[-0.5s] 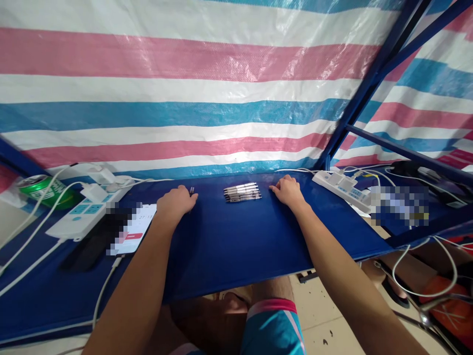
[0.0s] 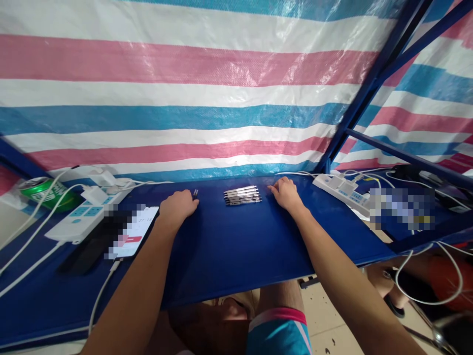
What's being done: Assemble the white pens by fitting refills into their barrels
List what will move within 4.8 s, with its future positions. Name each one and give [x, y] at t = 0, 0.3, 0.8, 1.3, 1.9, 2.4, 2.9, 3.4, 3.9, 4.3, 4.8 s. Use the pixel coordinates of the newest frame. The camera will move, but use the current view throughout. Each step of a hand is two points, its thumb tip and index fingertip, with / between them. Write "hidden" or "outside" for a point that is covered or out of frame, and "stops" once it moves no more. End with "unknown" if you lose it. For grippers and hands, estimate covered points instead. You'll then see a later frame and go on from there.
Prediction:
black pen grip with refill: [197, 193] [199, 192] [204, 193] [212, 181] [218, 183] [228, 186] [233, 197] [229, 194] [226, 195] [222, 196] [229, 202]
clear white pen barrel: hidden hidden hidden [267, 183] [264, 185] [251, 191] [251, 201] [248, 199] stops
left hand: [198, 201]/[191, 201] [199, 202]/[193, 204] [203, 206]/[198, 212] [215, 196]/[212, 200] [225, 196]/[226, 199] [232, 196]/[236, 202] [240, 205]/[245, 208] [237, 203]/[242, 206] [234, 204]/[241, 199] stops
right hand: [270, 186]/[274, 190] [268, 183]/[271, 186] [266, 180]/[269, 185] [263, 180]/[267, 184] [259, 182]/[260, 183] [249, 198]/[245, 193] [244, 208]/[243, 204] [245, 203]/[246, 199] [247, 195]/[249, 200] [247, 197]/[248, 201] [248, 200]/[250, 203]

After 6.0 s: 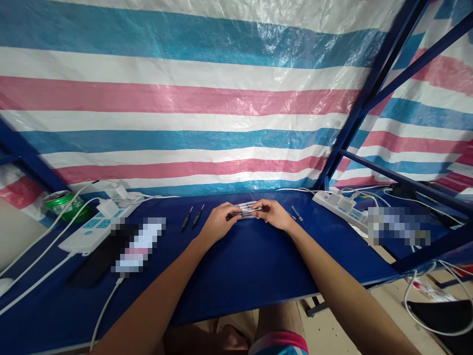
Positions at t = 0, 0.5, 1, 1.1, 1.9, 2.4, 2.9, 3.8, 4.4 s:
left hand: [240, 216]/[243, 212] [237, 210]/[240, 210] [237, 208]/[240, 208] [237, 209]/[240, 210] [237, 214]/[240, 212] [238, 214]/[242, 213] [239, 216]/[242, 214] [238, 215]/[236, 215] [199, 213]/[198, 208]
right hand: [252, 214]/[253, 211] [253, 210]/[253, 209] [253, 208]/[255, 212] [253, 209]/[254, 211] [254, 207]/[259, 216] [251, 210]/[253, 212] [251, 211]/[255, 216] [262, 210]/[264, 210] [280, 208]/[281, 207]

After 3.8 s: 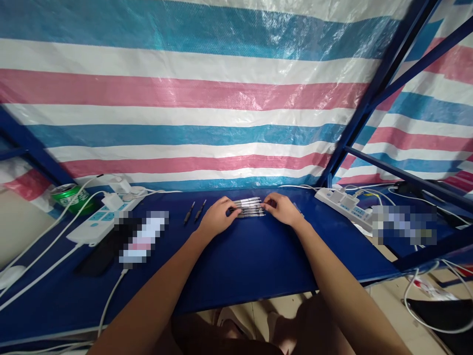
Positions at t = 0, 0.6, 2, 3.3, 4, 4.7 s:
black pen grip with refill: [200, 210] hidden [230, 202] [234, 209] [235, 207] [237, 211]
clear white pen barrel: hidden hidden [261, 222] [262, 192] [269, 192] [256, 202]
left hand: [239, 210]/[237, 211] [200, 208]/[199, 203] [233, 203]/[236, 201] [240, 208]/[246, 205] [241, 208]/[244, 208] [246, 211]/[246, 208]
right hand: [263, 206]/[265, 206] [281, 204]/[282, 203] [265, 229]/[271, 224] [264, 196]/[259, 195] [265, 196]/[267, 198] [258, 204]/[256, 203]

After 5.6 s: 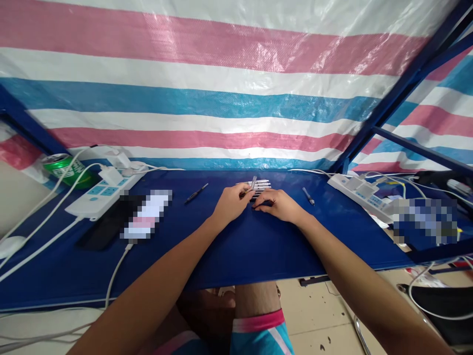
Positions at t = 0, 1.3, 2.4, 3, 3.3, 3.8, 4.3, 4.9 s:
clear white pen barrel: [262, 197] [276, 186] [278, 186] [270, 186] [267, 189] [268, 190] [272, 185] [274, 186]
left hand: [254, 192]/[254, 192] [256, 194]/[256, 193] [258, 197]/[261, 196] [260, 199]/[263, 199] [261, 198]/[263, 202] [265, 201]/[265, 198] [249, 183]/[255, 184] [256, 191]/[261, 186]
right hand: [258, 209]/[256, 209] [272, 187]/[276, 189] [275, 187]/[274, 188] [273, 185]/[267, 184] [273, 186]/[266, 184] [272, 187]/[269, 182] [277, 180]/[276, 177] [277, 180]/[276, 178]

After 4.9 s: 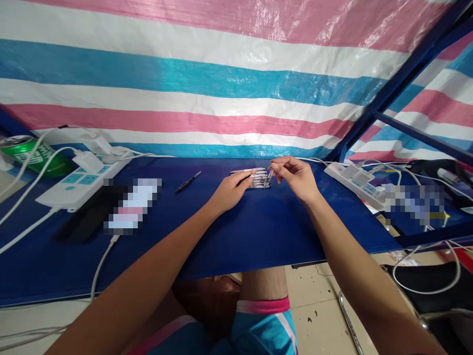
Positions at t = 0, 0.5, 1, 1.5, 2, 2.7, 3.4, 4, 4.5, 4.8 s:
black pen grip with refill: [245, 178] [243, 179] [243, 182] [239, 179] [238, 179] [238, 174] [232, 169] [241, 175] [244, 171] [244, 170]
clear white pen barrel: [271, 174] [268, 172] [268, 176] [265, 176] [262, 178] stops
left hand: [251, 179]/[257, 174] [250, 179]/[256, 173] [251, 182]/[257, 179] [250, 180]/[252, 178] [252, 182]/[250, 172] [255, 180]/[253, 172] [246, 171]/[243, 160] [256, 178]/[254, 173] [254, 178]/[252, 166] [254, 178]/[250, 164]
right hand: [275, 167]/[273, 165] [267, 175]/[265, 169] [265, 180]/[262, 177] [266, 181]/[264, 177] [262, 183]/[258, 180] [260, 185]/[252, 181] [261, 182]/[260, 176] [259, 186]/[259, 180] [260, 182]/[258, 175] [259, 184]/[259, 176]

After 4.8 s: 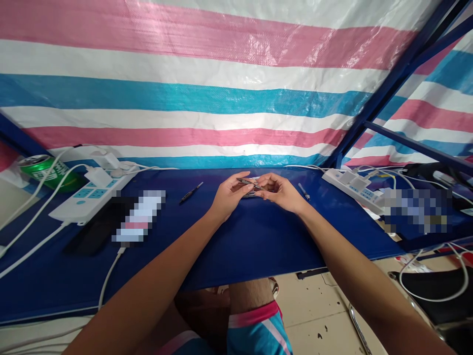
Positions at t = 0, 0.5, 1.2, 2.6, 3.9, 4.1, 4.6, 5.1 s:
black pen grip with refill: [245, 180] [241, 181] [242, 180] [244, 198] [244, 199] hidden hidden hidden
black pen grip with refill: [190, 192] [190, 192] [190, 192] [190, 192] [241, 181] [244, 185] stops
clear white pen barrel: [261, 185] [260, 186] [261, 185] [262, 197] [261, 197] hidden hidden hidden
clear white pen barrel: [304, 191] [304, 191] [304, 191] [304, 191] [272, 179] [262, 183] [259, 187] [258, 187]
left hand: [254, 187]/[250, 174] [252, 185]/[247, 174] [252, 186]/[248, 176] [239, 177]/[239, 173] [245, 181]/[245, 173] [255, 189]/[253, 178] [257, 193]/[253, 185] [256, 192]/[251, 183]
right hand: [259, 193]/[259, 185] [260, 190]/[262, 194] [261, 187]/[262, 194] [257, 201]/[256, 197] [271, 176]/[269, 175] [264, 181]/[260, 181] [261, 184]/[259, 190] [260, 184]/[257, 189]

